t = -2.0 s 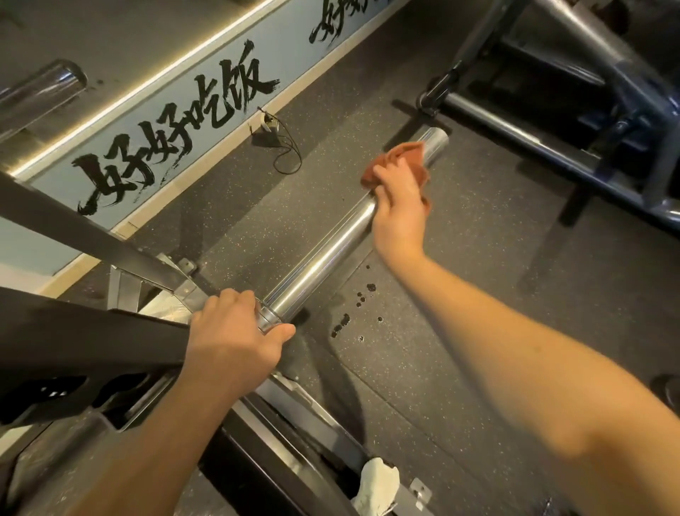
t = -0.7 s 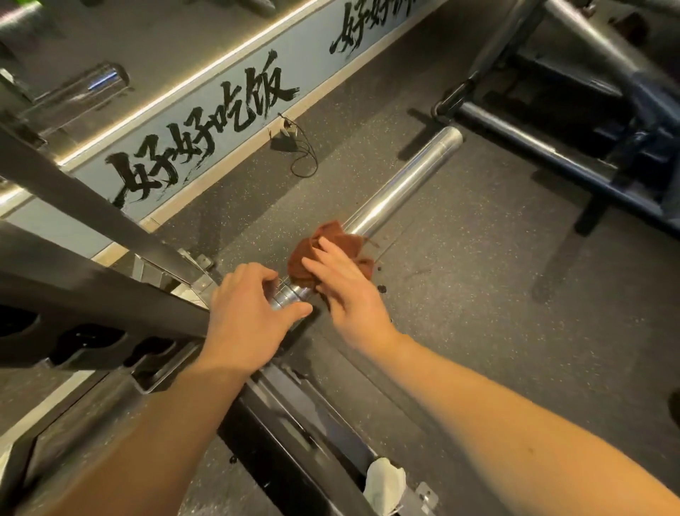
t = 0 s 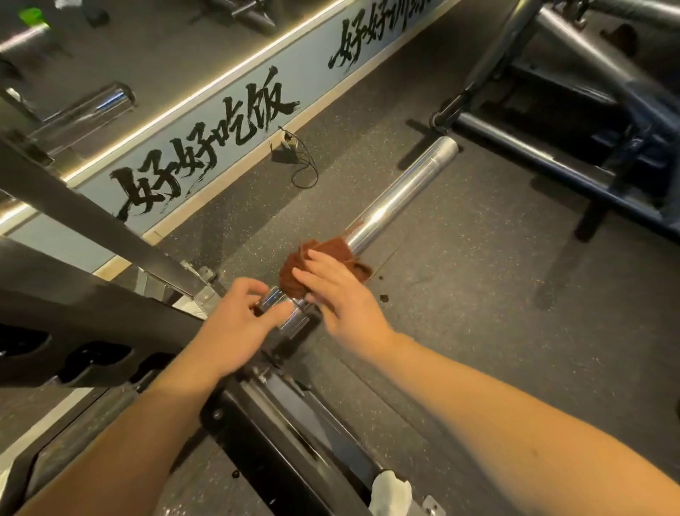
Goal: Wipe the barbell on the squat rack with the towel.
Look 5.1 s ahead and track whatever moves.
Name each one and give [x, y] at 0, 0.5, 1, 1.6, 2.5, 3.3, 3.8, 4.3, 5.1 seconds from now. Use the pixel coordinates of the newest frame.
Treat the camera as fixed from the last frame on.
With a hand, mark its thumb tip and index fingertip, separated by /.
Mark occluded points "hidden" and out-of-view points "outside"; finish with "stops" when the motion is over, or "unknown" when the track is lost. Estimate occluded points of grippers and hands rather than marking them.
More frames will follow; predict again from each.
reddish-brown towel: [321, 266] [413, 179] [438, 151] [441, 141] [368, 222] [441, 147] [353, 234] [395, 184] [410, 179]
left hand: [296, 303]/[274, 287] [312, 320]/[278, 301] [314, 331]/[286, 320] [315, 335]/[291, 318] [311, 331]/[287, 317] [311, 326]/[287, 318] [305, 321]/[279, 307] [282, 288]/[277, 291] [309, 325]/[282, 300]
right hand: [318, 289]/[303, 265] [396, 198]/[392, 176] [428, 160]/[425, 146] [431, 145]/[426, 144] [350, 251]/[346, 224] [431, 162]/[429, 144] [348, 259]/[343, 230] [379, 191]/[375, 177] [401, 191]/[394, 173]

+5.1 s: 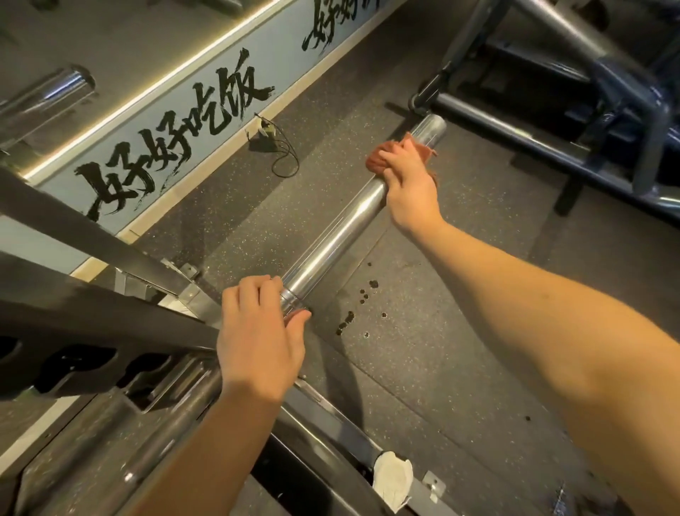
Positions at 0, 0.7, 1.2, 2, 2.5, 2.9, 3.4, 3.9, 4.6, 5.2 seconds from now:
reddish-brown towel: [398, 157] [424, 116] [428, 121] [406, 148] [393, 157] [426, 118] [379, 162] [330, 229] [307, 251] [362, 199]
steel barbell: [285, 299] [282, 296] [286, 297] [283, 299] [273, 296] [275, 295] [277, 297] [280, 300] [270, 297] [276, 297]
left hand: [304, 314]/[273, 290] [305, 315]/[265, 279] [309, 312]/[269, 274] [308, 317]/[268, 279] [288, 289]/[258, 262] [284, 279]/[273, 273] [283, 285]/[260, 266] [307, 319]/[259, 289] [278, 288]/[283, 291] [292, 292]/[275, 287]
right hand: [390, 171]/[381, 152] [412, 127]/[404, 126] [408, 122]/[401, 135] [386, 165]/[400, 143] [367, 176]/[382, 149] [416, 135]/[415, 112] [372, 181]/[360, 162] [326, 247]/[313, 224] [292, 285]/[276, 260] [342, 212]/[334, 200]

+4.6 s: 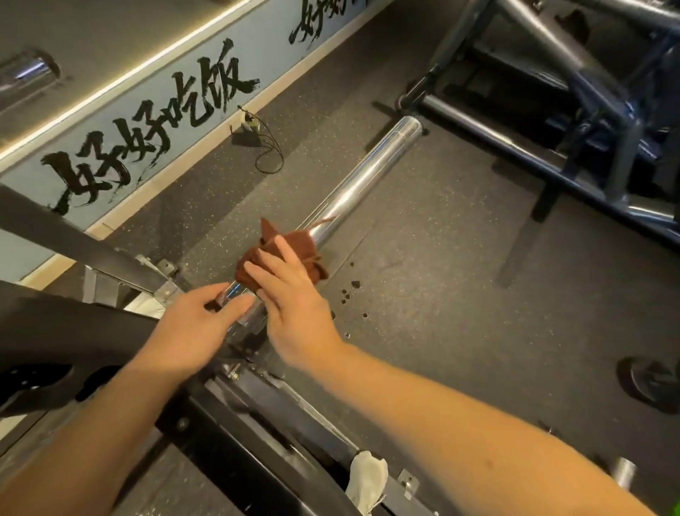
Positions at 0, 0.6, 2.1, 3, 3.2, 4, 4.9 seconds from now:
reddish-brown towel: [283, 259] [340, 206] [260, 287] [268, 287] [272, 292] [296, 321] [325, 328]
steel barbell: [242, 305] [249, 305] [249, 326] [252, 337] [260, 339] [281, 360] [290, 374]
left hand: [251, 296]/[256, 300] [265, 301]/[249, 294] [224, 359]/[218, 350] [225, 376]/[227, 368] [237, 378]/[233, 365] [264, 406]/[261, 390] [284, 413]/[276, 415]
right hand: [266, 293]/[249, 267] [320, 219]/[311, 205] [248, 313]/[233, 288] [229, 308]/[235, 294] [242, 315]/[246, 306] [271, 332]/[267, 329] [276, 349]/[280, 338]

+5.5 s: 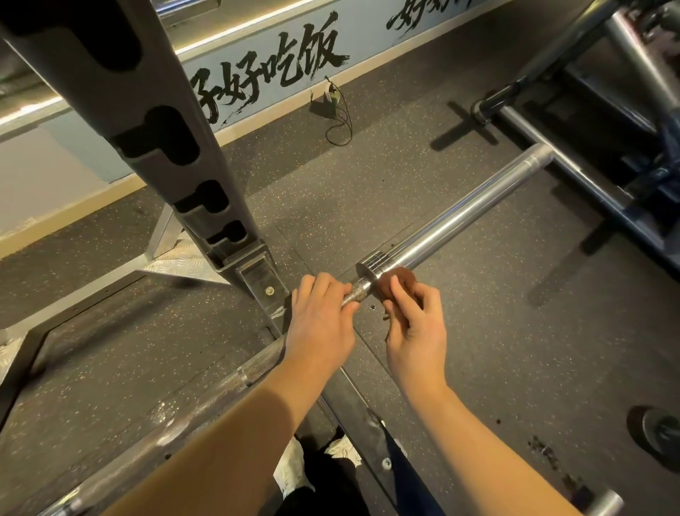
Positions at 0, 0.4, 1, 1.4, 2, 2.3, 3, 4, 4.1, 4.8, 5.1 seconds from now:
reddish-brown towel: [396, 283] [394, 281] [378, 246] [377, 236] [377, 260] [377, 264] [373, 235] [395, 272] [390, 262] [388, 272] [379, 255]
steel barbell: [372, 276] [370, 274] [360, 266] [358, 261] [355, 252] [354, 250] [359, 258] [364, 265] [364, 266] [365, 265] [358, 255]
left hand: [351, 302]/[347, 289] [349, 297]/[344, 284] [340, 286]/[332, 276] [338, 286]/[330, 274] [332, 270]/[325, 267] [326, 265]/[323, 265] [337, 278]/[327, 267] [347, 296]/[337, 282] [347, 302]/[339, 287] [348, 298]/[338, 286] [342, 280]/[331, 273]
right hand: [392, 304]/[394, 276] [388, 301]/[391, 272] [359, 265]/[355, 243] [368, 254]/[364, 232] [370, 281]/[371, 263] [371, 284]/[373, 268] [366, 234]/[357, 230] [389, 282]/[391, 265] [382, 270]/[382, 253] [385, 289]/[387, 264] [369, 271]/[371, 247]

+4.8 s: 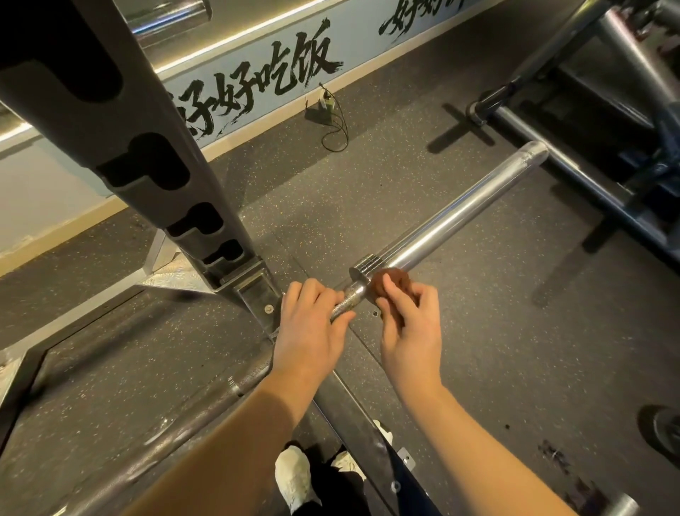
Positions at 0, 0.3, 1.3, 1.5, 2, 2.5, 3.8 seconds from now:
reddish-brown towel: [390, 286] [380, 269] [359, 237] [348, 226] [358, 273] [321, 270] [291, 286]
steel barbell: [365, 279] [358, 269] [336, 242] [334, 237] [335, 241] [299, 271] [253, 310]
left hand: [349, 313]/[339, 301] [343, 295]/[331, 288] [316, 265]/[304, 249] [306, 276]/[303, 256] [308, 280]/[307, 264] [240, 325]/[233, 300] [183, 369]/[156, 377]
right hand: [387, 303]/[389, 278] [370, 286]/[371, 261] [346, 252]/[348, 236] [337, 238]/[339, 224] [351, 279]/[354, 265] [310, 281]/[321, 259] [268, 291]/[270, 279]

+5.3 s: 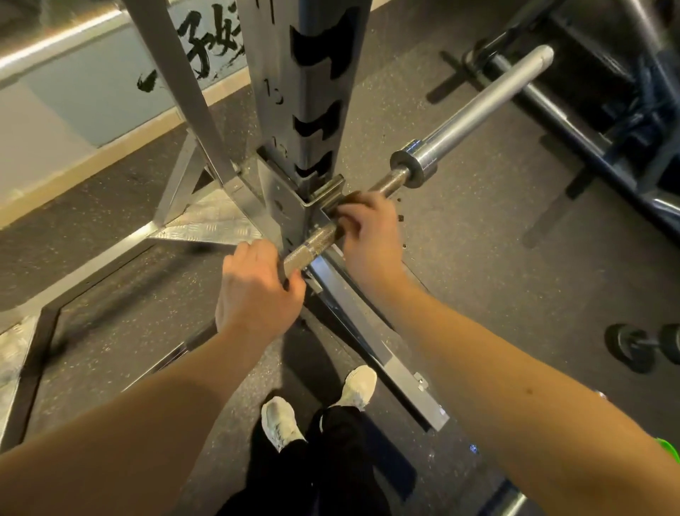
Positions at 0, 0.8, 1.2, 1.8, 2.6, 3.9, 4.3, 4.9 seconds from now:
reddish-brown towel: [354, 206] [389, 197] [370, 205] [322, 226] [398, 176] [365, 185] [370, 185] [341, 196]
left hand: [294, 268]/[280, 269] [297, 269]/[282, 268] [296, 267]/[280, 265] [297, 267]/[280, 265] [300, 273]/[281, 270] [289, 258]/[273, 263] [284, 252]/[270, 261] [282, 244]/[269, 258]
right hand: [341, 223]/[337, 211] [383, 209]/[379, 195] [364, 215]/[363, 200] [319, 255]/[312, 243] [398, 187]/[392, 171] [350, 208]/[346, 191] [369, 197]/[364, 178] [339, 208]/[332, 195]

